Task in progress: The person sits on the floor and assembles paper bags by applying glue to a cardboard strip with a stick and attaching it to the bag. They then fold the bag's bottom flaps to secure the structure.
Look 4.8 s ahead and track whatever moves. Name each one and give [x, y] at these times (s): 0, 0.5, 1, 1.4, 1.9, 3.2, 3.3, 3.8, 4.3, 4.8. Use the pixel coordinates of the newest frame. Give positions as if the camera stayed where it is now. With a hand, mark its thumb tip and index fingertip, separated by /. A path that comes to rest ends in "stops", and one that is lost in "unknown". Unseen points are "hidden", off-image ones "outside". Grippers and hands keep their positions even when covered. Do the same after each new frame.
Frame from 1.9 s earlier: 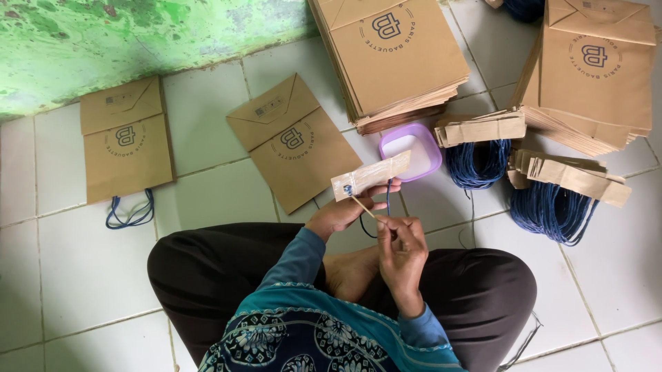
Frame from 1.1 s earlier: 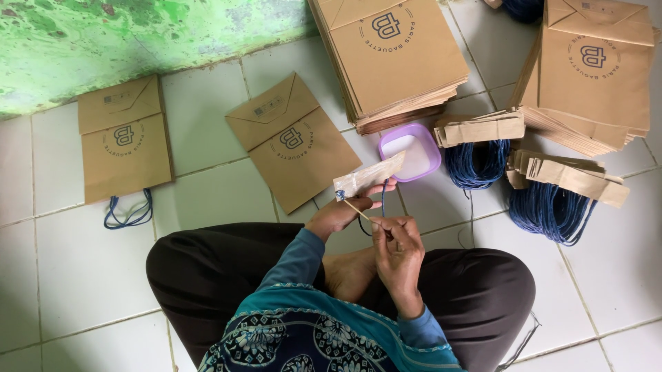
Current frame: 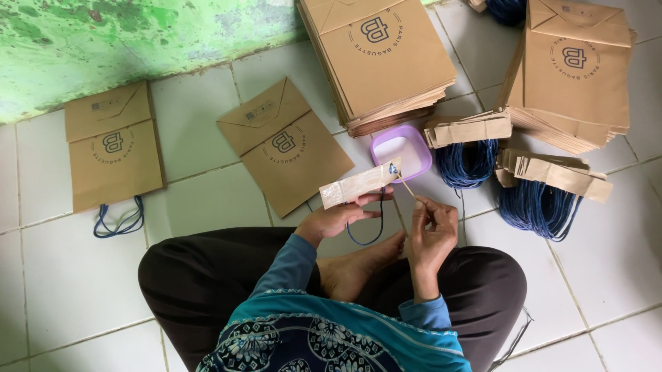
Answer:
cardboard strip with blue cord handle: [360, 184] [359, 185] [357, 182] [350, 180] [317, 179] [326, 186] [325, 188] [330, 182] [328, 186] [327, 187]
thin wooden glue stick: [408, 188] [390, 193] [389, 198] [397, 191] [407, 161] stops
left hand: [361, 215]/[384, 179] [358, 214]/[375, 177] [356, 214]/[370, 174] [354, 212]/[368, 171] [326, 216]/[342, 176] [309, 182]/[310, 178] [310, 184]/[309, 180] [308, 188]/[307, 189] [310, 195]/[312, 190] [305, 197]/[306, 193]
right hand: [421, 203]/[420, 200] [405, 204]/[404, 203] [402, 213]/[401, 210] [416, 206]/[414, 202] [406, 175]/[413, 171] [348, 202]/[350, 201] [346, 202]/[348, 202] [339, 198]/[341, 196] stops

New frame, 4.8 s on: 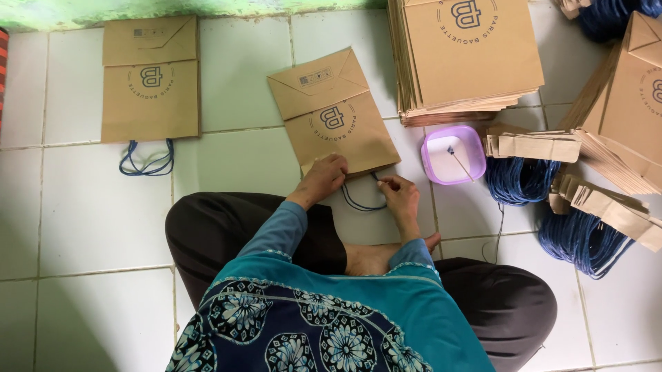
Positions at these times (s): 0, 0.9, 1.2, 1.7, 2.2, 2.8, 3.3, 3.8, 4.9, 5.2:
brown printed paper bag: [333, 116] [335, 116] [335, 116] [336, 115] [335, 116] [334, 115] [351, 146] [350, 145] [347, 124] [346, 124]
cardboard strip with blue cord handle: [368, 172] hidden hidden hidden hidden hidden [356, 182] [357, 178] hidden hidden
left hand: [343, 177]/[346, 173] [344, 176]/[344, 173] [343, 176]/[344, 173] [344, 176]/[345, 174] [345, 179]/[346, 176] [337, 175]/[347, 166] [330, 181]/[335, 178] stops
right hand: [379, 185]/[381, 181] [343, 190]/[348, 182] [344, 188]/[345, 182] [345, 189]/[343, 183] [376, 190]/[381, 187] [386, 172]/[387, 171] [383, 185]/[381, 186] [383, 177]/[383, 178] [385, 179]/[374, 174] [383, 180]/[373, 174]

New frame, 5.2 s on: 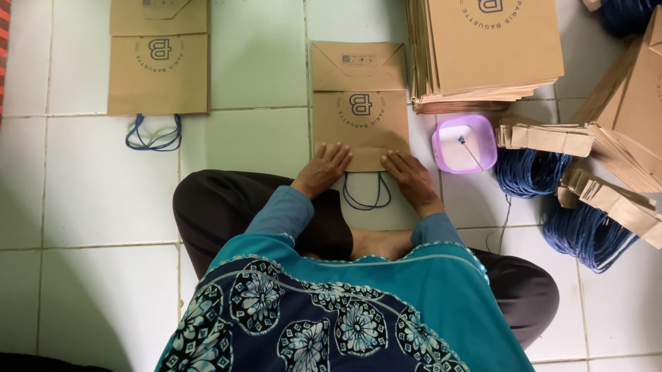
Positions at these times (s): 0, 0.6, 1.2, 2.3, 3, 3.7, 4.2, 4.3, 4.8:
left hand: [337, 168]/[352, 154] [333, 150]/[338, 144] [326, 145]/[330, 146] [335, 147]/[338, 144] [336, 147]/[336, 148] [336, 147]/[336, 148] [340, 149]/[344, 145] [351, 149]/[350, 145] [355, 146]/[349, 145]
right hand: [392, 166]/[383, 160] [396, 158]/[393, 153] [387, 156]/[386, 154] [385, 159]/[390, 157] [386, 156]/[386, 153] [389, 155]/[386, 152] [385, 154]/[385, 149] [379, 152]/[381, 150] [372, 152]/[377, 148]

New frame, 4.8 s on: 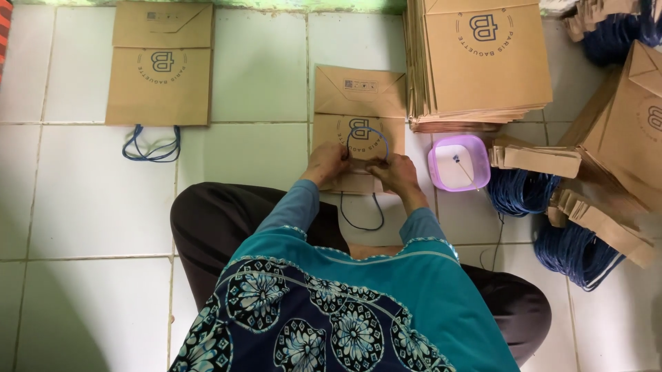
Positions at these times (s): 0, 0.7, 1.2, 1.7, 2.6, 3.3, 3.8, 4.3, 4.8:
brown printed paper bag: [359, 128] [358, 123] [352, 117] [343, 120] [349, 122] [348, 120] [348, 125] [351, 124] [356, 124]
left hand: [351, 163]/[345, 161] [337, 163]/[343, 159] [338, 188]/[350, 165] [337, 203]/[343, 178] [339, 174]/[338, 153] [339, 173]/[338, 153] [353, 173]/[348, 148] [364, 177]/[360, 152] [350, 172]/[344, 148]
right hand: [367, 169]/[372, 166] [385, 167]/[387, 166] [391, 181]/[371, 165] [338, 164]/[351, 141] [338, 186]/[342, 165] [336, 190]/[343, 171] [359, 194]/[371, 175] [361, 191]/[376, 173] [354, 183]/[365, 166]

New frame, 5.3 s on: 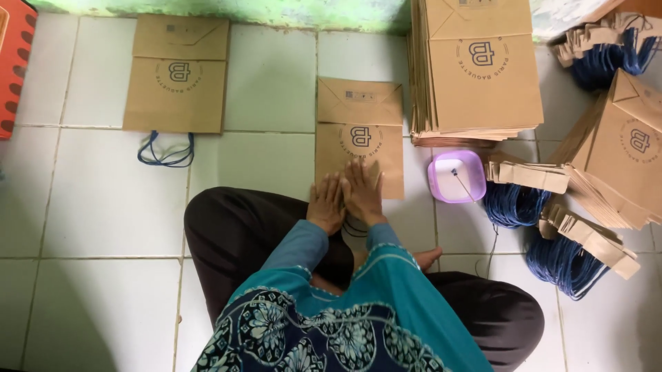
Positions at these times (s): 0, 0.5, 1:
left hand: [347, 207]/[345, 182] [352, 199]/[342, 179] [318, 186]/[318, 171]
right hand: [343, 180]/[348, 163] [376, 190]/[382, 179] [402, 196]/[404, 186]

